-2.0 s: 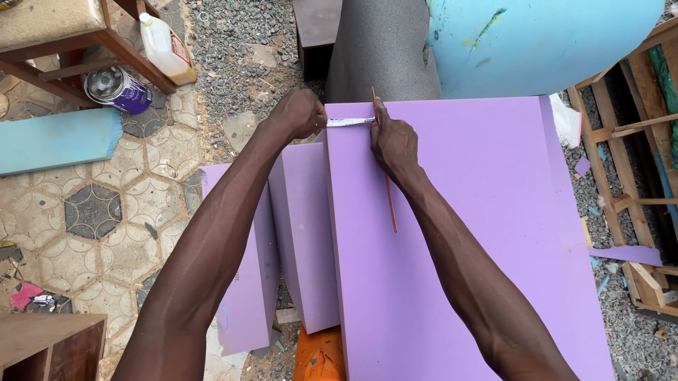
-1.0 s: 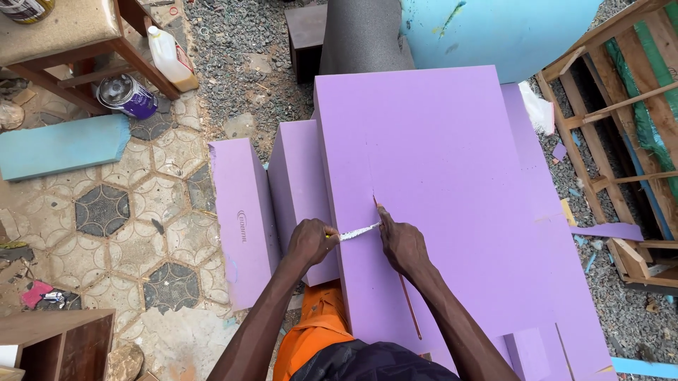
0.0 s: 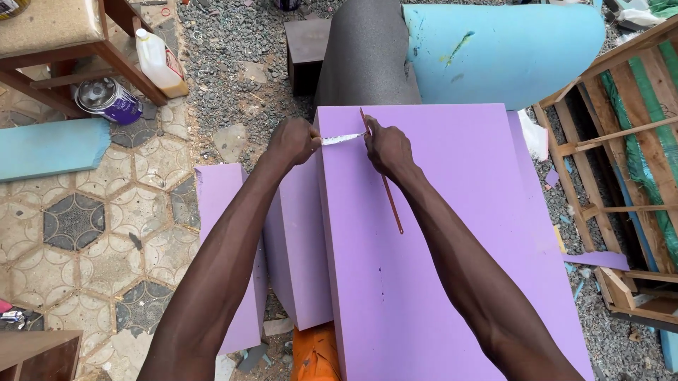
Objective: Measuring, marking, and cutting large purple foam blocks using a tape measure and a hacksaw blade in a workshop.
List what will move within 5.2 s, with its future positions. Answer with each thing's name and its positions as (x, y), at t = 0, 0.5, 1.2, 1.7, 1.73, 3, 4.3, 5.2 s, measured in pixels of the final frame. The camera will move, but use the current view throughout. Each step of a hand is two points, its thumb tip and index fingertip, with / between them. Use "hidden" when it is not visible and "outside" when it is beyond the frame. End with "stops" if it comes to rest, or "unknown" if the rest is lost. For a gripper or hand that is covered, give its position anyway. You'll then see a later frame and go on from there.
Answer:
yellow tape measure: (321, 141) (327, 188) outside (337, 346) (339, 351) (331, 340) outside outside
orange hacksaw blade: (382, 173) (393, 225) outside outside outside outside outside outside
left hand: (317, 141)/(315, 151) (322, 187)/(319, 199) outside (338, 345)/(342, 342) (340, 351)/(344, 349) (330, 342)/(334, 339) outside outside
right hand: (367, 137)/(368, 121) (375, 188)/(375, 175) outside/(397, 375) (393, 345)/(392, 323) (395, 353)/(395, 330) (394, 346)/(394, 317) outside outside

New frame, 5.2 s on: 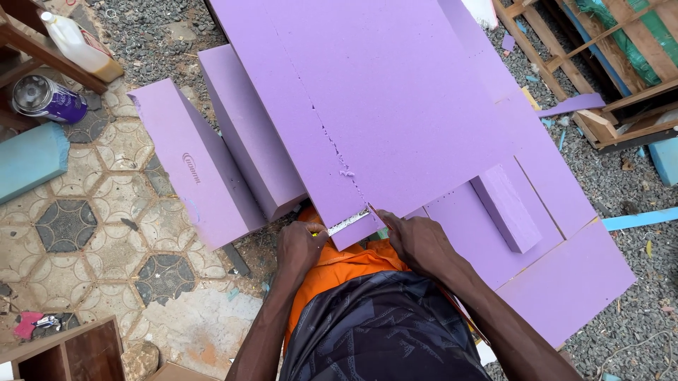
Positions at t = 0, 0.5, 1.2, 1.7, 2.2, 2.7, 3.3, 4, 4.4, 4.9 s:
yellow tape measure: (320, 233) (315, 229) (257, 132) (256, 134) stops
orange hacksaw blade: (418, 257) (448, 280) (364, 140) (267, 44) outside outside outside (287, 49) (292, 53) (314, 95)
left hand: (322, 236)/(330, 235) (321, 227)/(324, 228) (248, 117)/(246, 112) outside/(252, 6) outside outside/(229, 18) outside/(231, 19) (258, 44)/(242, 87) (276, 69)/(259, 93) (280, 75)/(260, 96)
right hand: (392, 234)/(384, 223) (421, 268)/(409, 252) (354, 131)/(357, 146) (288, 74)/(292, 86) (287, 17)/(293, 26) outside (285, 36)/(281, 27) (295, 63)/(296, 50) (306, 75)/(298, 61) (328, 117)/(325, 108)

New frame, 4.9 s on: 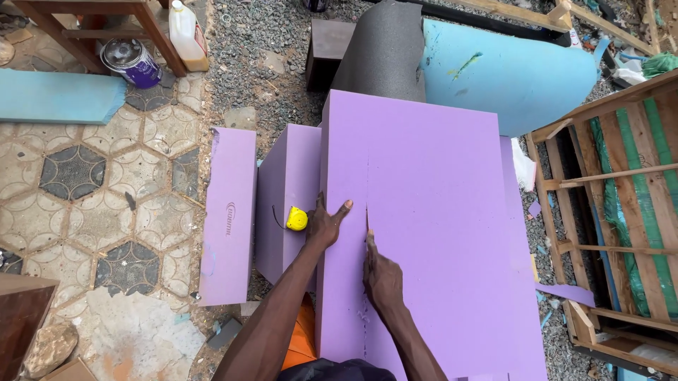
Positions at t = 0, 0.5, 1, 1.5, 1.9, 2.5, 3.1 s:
orange hacksaw blade: (368, 225) (363, 266) (365, 266) (370, 263) (368, 274) (364, 301) (365, 352)
left hand: (350, 200)/(321, 196) (347, 201)/(318, 196) (343, 288)/(310, 274) (354, 301)/(323, 282) (344, 287)/(324, 278) (339, 283)/(326, 277) (339, 285)/(316, 276)
right hand: (370, 254)/(371, 239) (366, 302)/(366, 281) (368, 296)/(370, 274) (373, 289)/(374, 268) (370, 303)/(370, 284) (366, 335)/(366, 315) outside/(367, 364)

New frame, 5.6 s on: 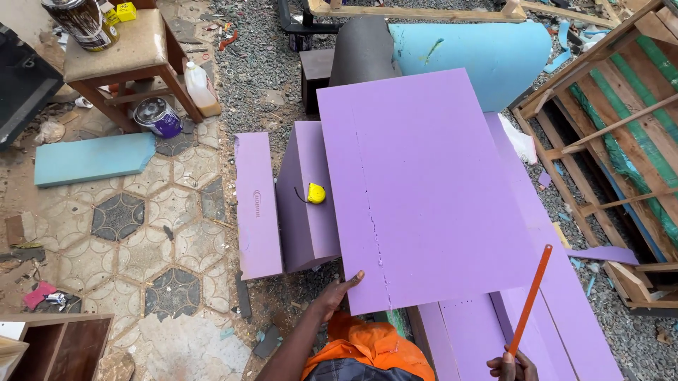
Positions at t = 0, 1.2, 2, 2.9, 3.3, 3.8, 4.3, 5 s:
yellow tape measure: (316, 194) (316, 194) (316, 193) (340, 109) (305, 98) (307, 99) (320, 104) (302, 130)
orange hacksaw blade: (529, 304) (511, 131) (523, 132) (362, 82) (343, 72) (340, 75) (339, 75) (311, 91)
large purple foam block: (418, 190) (418, 182) (421, 172) stops
left hand: (361, 276)/(345, 275) (335, 115)/(331, 143) (333, 202)/(307, 191) (356, 111)/(343, 108) (308, 100)/(307, 104) (308, 102)/(308, 107) (317, 107)/(322, 110) (302, 120)/(305, 120)
right hand: (509, 349)/(505, 347) (505, 161)/(507, 164) (509, 149)/(509, 152) (355, 119)/(357, 115) (358, 98)/(359, 97) (357, 103)/(357, 100) (356, 100)/(358, 99) (328, 122)/(328, 122)

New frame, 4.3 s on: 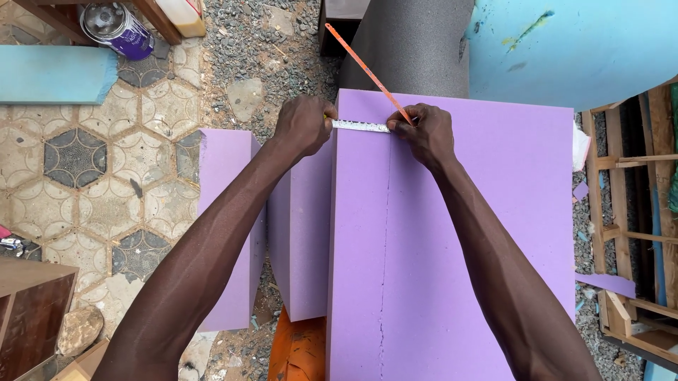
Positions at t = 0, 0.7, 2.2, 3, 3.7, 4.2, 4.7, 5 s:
yellow tape measure: (331, 123) (290, 190) (313, 223) stops
orange hacksaw blade: (371, 76) (315, 128) (467, 309) outside outside outside outside outside
large purple foam block: (453, 249) (453, 249) (452, 276) outside outside outside outside outside
left hand: (326, 120)/(332, 125) (293, 171)/(299, 165) (358, 139)/(359, 144) (373, 352)/(336, 287) outside outside outside outside
right hand: (388, 126)/(391, 123) (333, 190)/(334, 185) (465, 364)/(451, 354) outside outside outside outside outside

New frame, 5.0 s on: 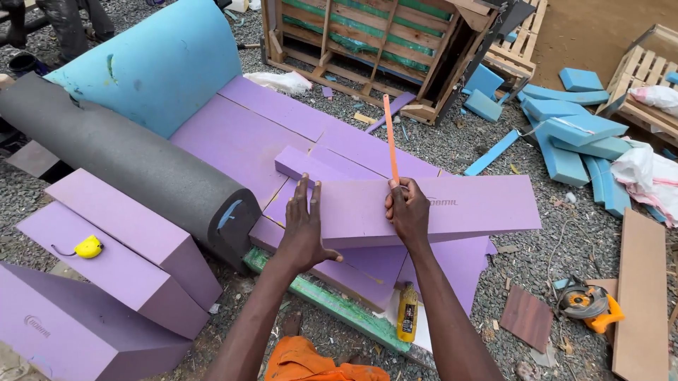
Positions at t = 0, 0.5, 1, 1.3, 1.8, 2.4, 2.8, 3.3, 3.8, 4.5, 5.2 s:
orange hacksaw blade: (392, 148) (352, 165) (344, 157) (348, 166) (350, 172) (351, 202) (355, 186) (353, 184) (352, 183) (359, 187) (346, 163)
large purple foam block: (418, 212) (403, 190) (399, 184) (397, 183) (400, 182) (397, 180) (405, 183) (403, 181) (407, 179) (414, 184) (407, 175)
left hand: (344, 262)/(319, 183) (342, 219)/(336, 159) (346, 200)/(342, 171) (341, 192)/(341, 168) (340, 187)/(344, 166) (346, 208)/(334, 154) (334, 188)/(341, 161) (331, 185)/(338, 164) (333, 188)/(334, 165) (352, 209)/(339, 177) (323, 184)/(328, 163)
right hand: (392, 181)/(389, 184) (364, 206)/(363, 201) (352, 195)/(358, 200) (351, 206)/(362, 212) (353, 213)/(363, 221) (353, 249)/(364, 255) (356, 239)/(362, 257) (352, 232)/(358, 261) (355, 230)/(356, 253) (355, 238)/(362, 256) (355, 211)/(362, 208)

